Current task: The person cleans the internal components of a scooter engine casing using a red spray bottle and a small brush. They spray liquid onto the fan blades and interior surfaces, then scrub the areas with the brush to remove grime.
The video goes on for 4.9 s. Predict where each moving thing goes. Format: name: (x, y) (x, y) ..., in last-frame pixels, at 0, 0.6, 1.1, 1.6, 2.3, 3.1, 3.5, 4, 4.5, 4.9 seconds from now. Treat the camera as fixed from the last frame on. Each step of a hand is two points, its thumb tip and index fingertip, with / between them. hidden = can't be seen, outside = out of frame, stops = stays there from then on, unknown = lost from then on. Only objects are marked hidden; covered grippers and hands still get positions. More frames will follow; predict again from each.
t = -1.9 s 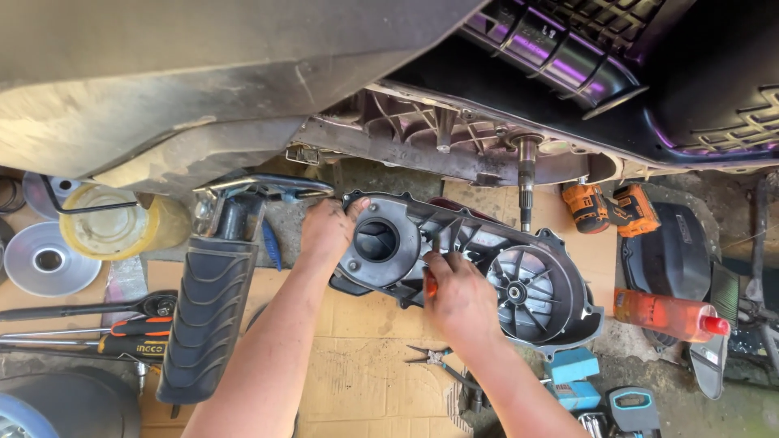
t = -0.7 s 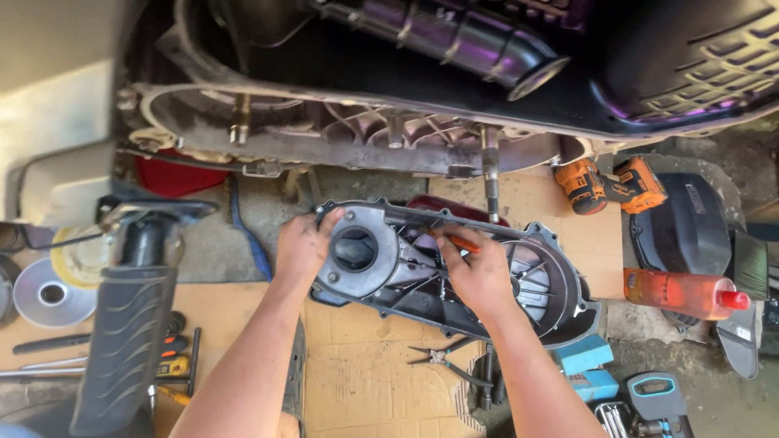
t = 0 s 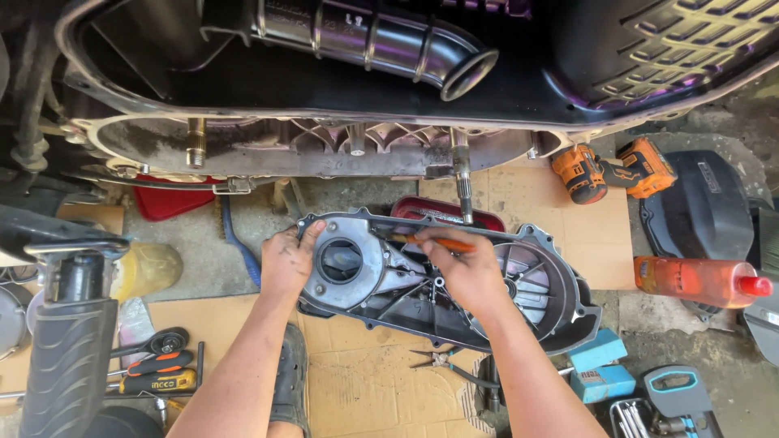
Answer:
small orange-handled brush: (436, 242) (423, 235) (421, 248) (425, 238) (449, 234) (444, 240) (449, 274) (445, 285) (448, 295) (431, 292)
right hand: (424, 243)/(410, 233) (421, 240)/(411, 231) (412, 250)/(402, 239) (423, 241)/(415, 236) (452, 230)/(439, 233) (443, 239)/(435, 249) (452, 269)/(440, 261) (442, 290)/(432, 282) (443, 303)/(430, 295) (434, 305)/(421, 298)

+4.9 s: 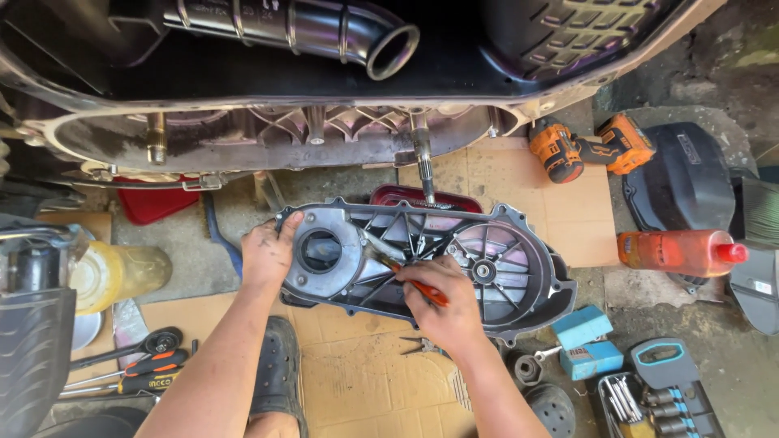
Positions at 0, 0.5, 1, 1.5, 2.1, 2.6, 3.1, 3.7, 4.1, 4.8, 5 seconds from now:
small orange-handled brush: (408, 275) (402, 241) (402, 271) (424, 240) (420, 229) (411, 232) (401, 256) (427, 274) (453, 273) (434, 261) (444, 246)
left hand: (298, 218)/(286, 243) (301, 216)/(287, 242) (303, 217)/(288, 243) (302, 219)/(290, 246) (300, 222)/(288, 246) (303, 219)/(291, 248) (307, 215)/(297, 244) (310, 213)/(299, 240) stops
right hand: (411, 288)/(398, 282) (397, 246)/(388, 241) (402, 281)/(389, 270) (432, 247)/(418, 234) (429, 240)/(412, 228) (407, 241)/(390, 231) (396, 260)/(381, 249) (422, 281)/(409, 268) (445, 288)/(433, 270) (433, 270)/(418, 258) (434, 260)/(423, 245)

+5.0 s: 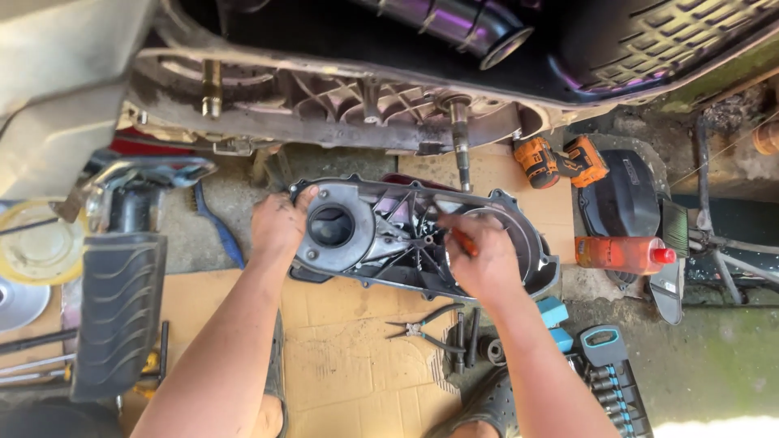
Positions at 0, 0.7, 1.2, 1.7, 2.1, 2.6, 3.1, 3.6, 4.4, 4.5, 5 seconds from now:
small orange-handled brush: (455, 232) (432, 208) (444, 210) (464, 216) (450, 233) (466, 219) (449, 237) (484, 224) (456, 263) (457, 254) (493, 257)
right hand: (445, 245)/(435, 231) (413, 218)/(408, 210) (426, 216)/(417, 206) (447, 225)/(438, 213) (438, 235)/(430, 223) (450, 227)/(443, 216) (445, 249)/(437, 236) (467, 234)/(458, 224) (455, 262)/(443, 252) (449, 256)/(439, 249) (493, 264)/(483, 250)

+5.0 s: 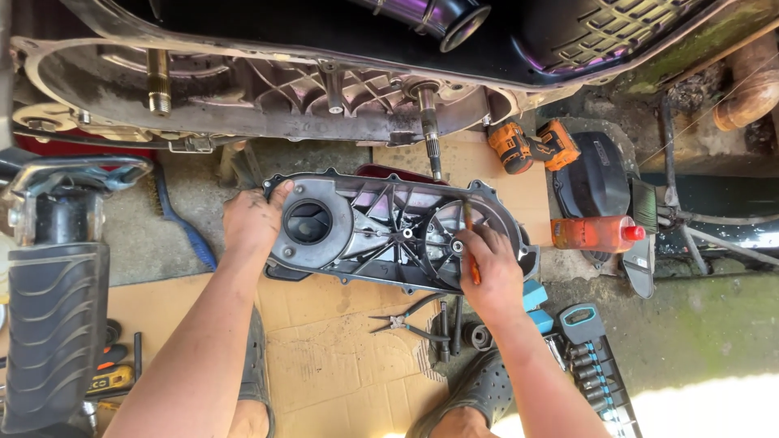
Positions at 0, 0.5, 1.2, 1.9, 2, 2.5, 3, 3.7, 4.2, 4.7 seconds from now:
small orange-handled brush: (470, 243) (468, 245) (454, 246) (439, 226) (430, 250) (456, 243) (476, 243) (454, 259) (443, 208) (531, 248)
right hand: (470, 250)/(459, 236) (468, 279)/(461, 252) (455, 266)/(448, 252) (426, 228)/(420, 221) (425, 252)/(416, 241) (459, 268)/(460, 247) (465, 270)/(468, 248) (445, 269)/(445, 257) (428, 214)/(430, 210) (514, 243)/(507, 235)

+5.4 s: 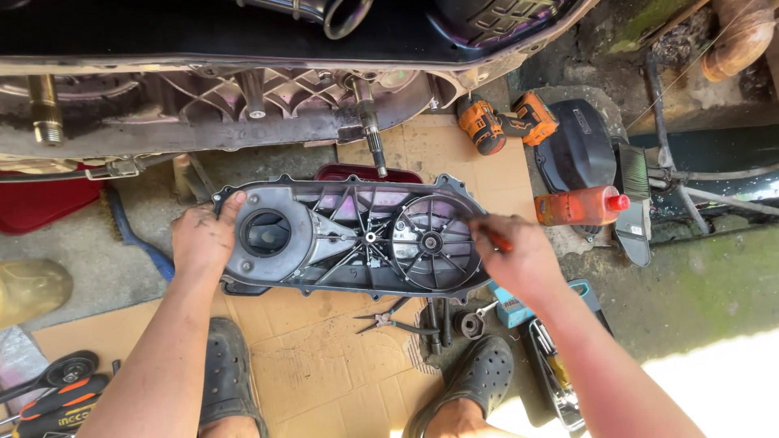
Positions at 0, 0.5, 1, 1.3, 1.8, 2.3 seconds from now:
small orange-handled brush: (487, 232) (465, 263) stops
red plastic spray bottle: (579, 207) (579, 207) (590, 202) (599, 235) (552, 297) (522, 270)
ribbed metal engine casing cover: (360, 237) (348, 241) (339, 238) (342, 235) (357, 233) (354, 233)
left hand: (239, 193)/(222, 227) (232, 195)/(210, 236) (227, 194)/(202, 237) (229, 188)/(203, 222) (234, 191)/(226, 222) (241, 195)/(229, 223)
right hand: (472, 240)/(469, 229) (574, 271)/(580, 274) (582, 208)/(601, 202) (591, 238)/(613, 213) (502, 267)/(518, 248) (467, 241)/(488, 209)

